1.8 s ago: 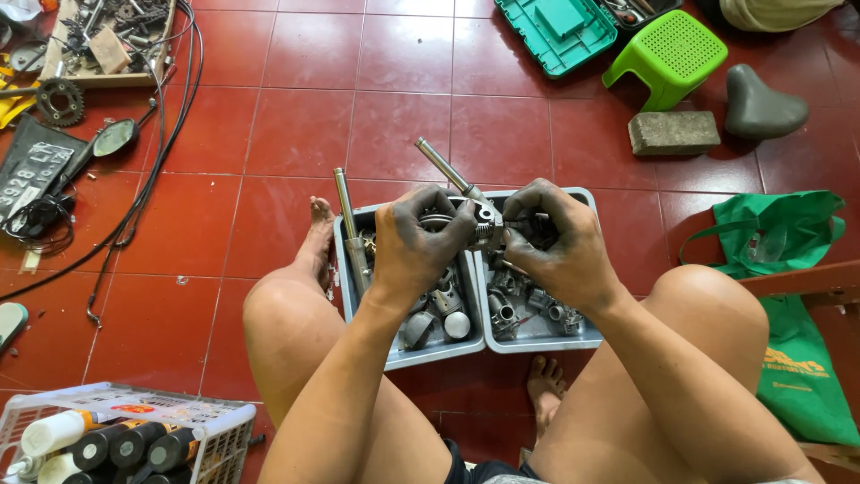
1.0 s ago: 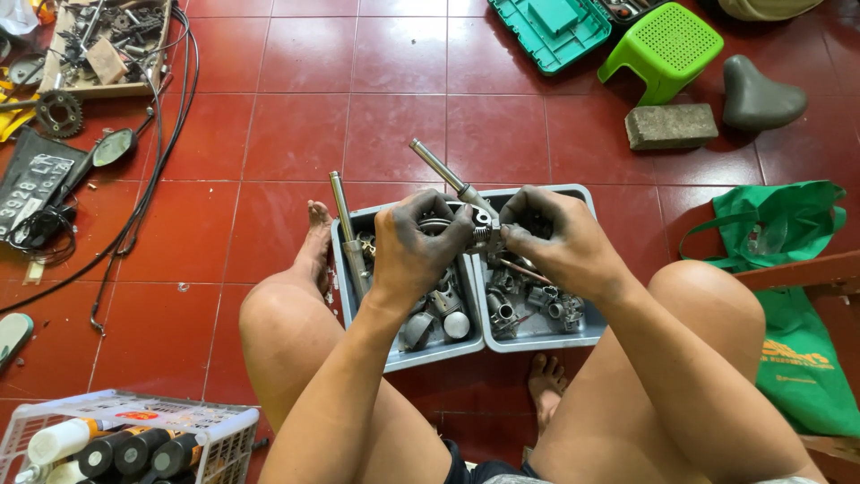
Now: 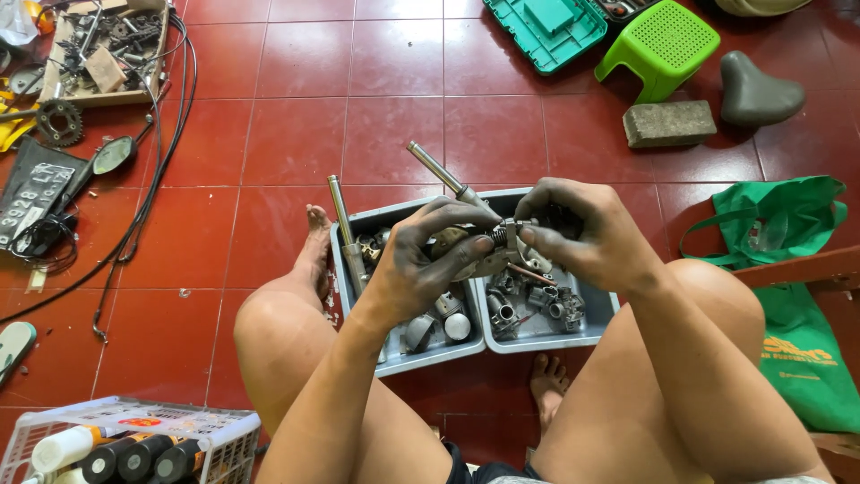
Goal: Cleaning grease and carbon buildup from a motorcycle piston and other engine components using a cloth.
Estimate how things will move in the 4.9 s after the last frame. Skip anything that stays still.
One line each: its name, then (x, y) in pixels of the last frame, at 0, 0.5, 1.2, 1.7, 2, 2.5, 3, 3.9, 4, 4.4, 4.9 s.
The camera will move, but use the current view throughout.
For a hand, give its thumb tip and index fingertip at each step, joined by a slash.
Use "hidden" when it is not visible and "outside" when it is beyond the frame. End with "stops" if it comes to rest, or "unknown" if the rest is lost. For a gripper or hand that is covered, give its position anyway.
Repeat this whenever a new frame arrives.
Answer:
grey metal engine part with spring: (481, 250) (480, 245) (482, 245) (483, 245) (481, 242) (481, 241) (476, 234) (471, 228) (459, 218) (471, 231) (431, 212)
long offset ring wrench: hidden hidden hidden hidden hidden hidden hidden (519, 159) (514, 235) (551, 129) (528, 238)
left hand: (489, 243)/(499, 221) (500, 242)/(504, 219) (500, 242)/(506, 221) (498, 243)/(505, 220) (495, 240)/(503, 217) (497, 242)/(502, 219) (486, 232)/(492, 212) (486, 235)/(486, 216) (471, 222)/(471, 204) (476, 234)/(480, 221) (447, 195)/(446, 178)
right hand: (525, 239)/(523, 229) (519, 237)/(521, 223) (526, 235)/(528, 230) (527, 231)/(528, 241) (520, 238)/(523, 230) (518, 231)/(518, 225) (520, 230)/(520, 217) (584, 156)/(546, 120) (553, 185)/(520, 150) (610, 158)/(578, 100) (566, 216)/(507, 204)

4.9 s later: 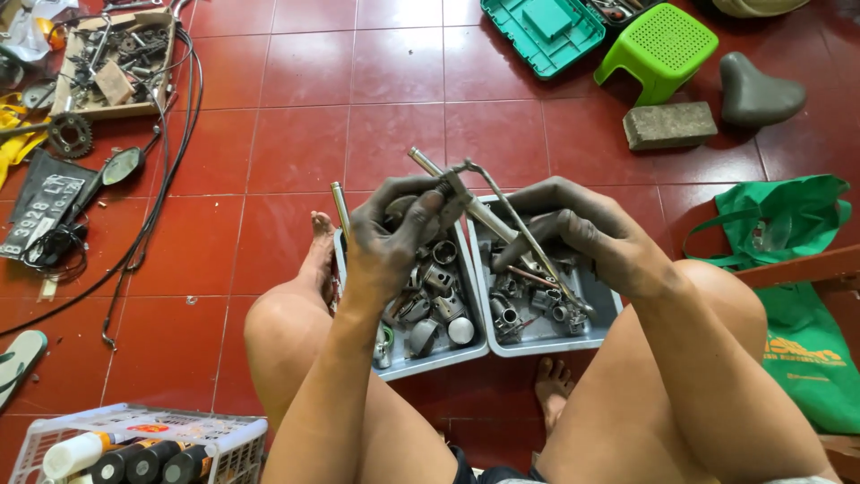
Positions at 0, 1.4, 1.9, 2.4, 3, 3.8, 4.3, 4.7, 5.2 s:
grey metal engine part with spring: (433, 212) (473, 257) (460, 236) (458, 231) (446, 216) (446, 298) (446, 348) (456, 342) (466, 275)
long offset ring wrench: (529, 237) (556, 132) (544, 201) (549, 204) (526, 207) (497, 303) (478, 366) (516, 293) (521, 226)
left hand: (448, 195)/(447, 179) (462, 223)/(481, 230) (433, 184)/(471, 203) (486, 242)/(472, 209) (473, 238)/(457, 214) (476, 310)/(473, 314) (428, 369)/(427, 346) (458, 342)/(505, 338) (473, 230)/(497, 264)
right hand: (567, 215)/(508, 204) (542, 176)/(549, 129) (534, 192)/(550, 193) (541, 198)/(547, 195) (518, 210)/(522, 213) (492, 301)/(504, 307) (494, 338)/(494, 343) (532, 296)/(517, 269) (525, 215)/(508, 233)

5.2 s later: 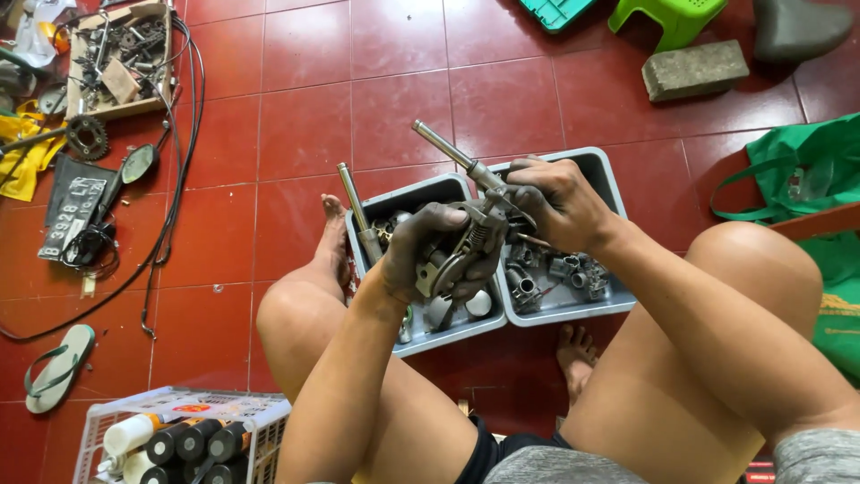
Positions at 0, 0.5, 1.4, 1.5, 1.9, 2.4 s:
grey metal engine part with spring: (464, 251) (489, 338) (475, 281) (476, 279) (477, 283) (472, 264)
long offset ring wrench: (521, 196) (551, 247) (543, 214) (542, 212) (543, 220) (533, 199)
left hand: (467, 206)/(495, 238) (495, 345)/(552, 328) (474, 248)/(506, 252) (474, 245)/(506, 250) (472, 243)/(511, 247) (466, 213)/(495, 233)
right hand: (523, 184)/(510, 205) (553, 246)/(541, 243) (537, 222)/(560, 218) (529, 220)/(557, 215) (538, 227)/(554, 228) (534, 206)/(554, 217)

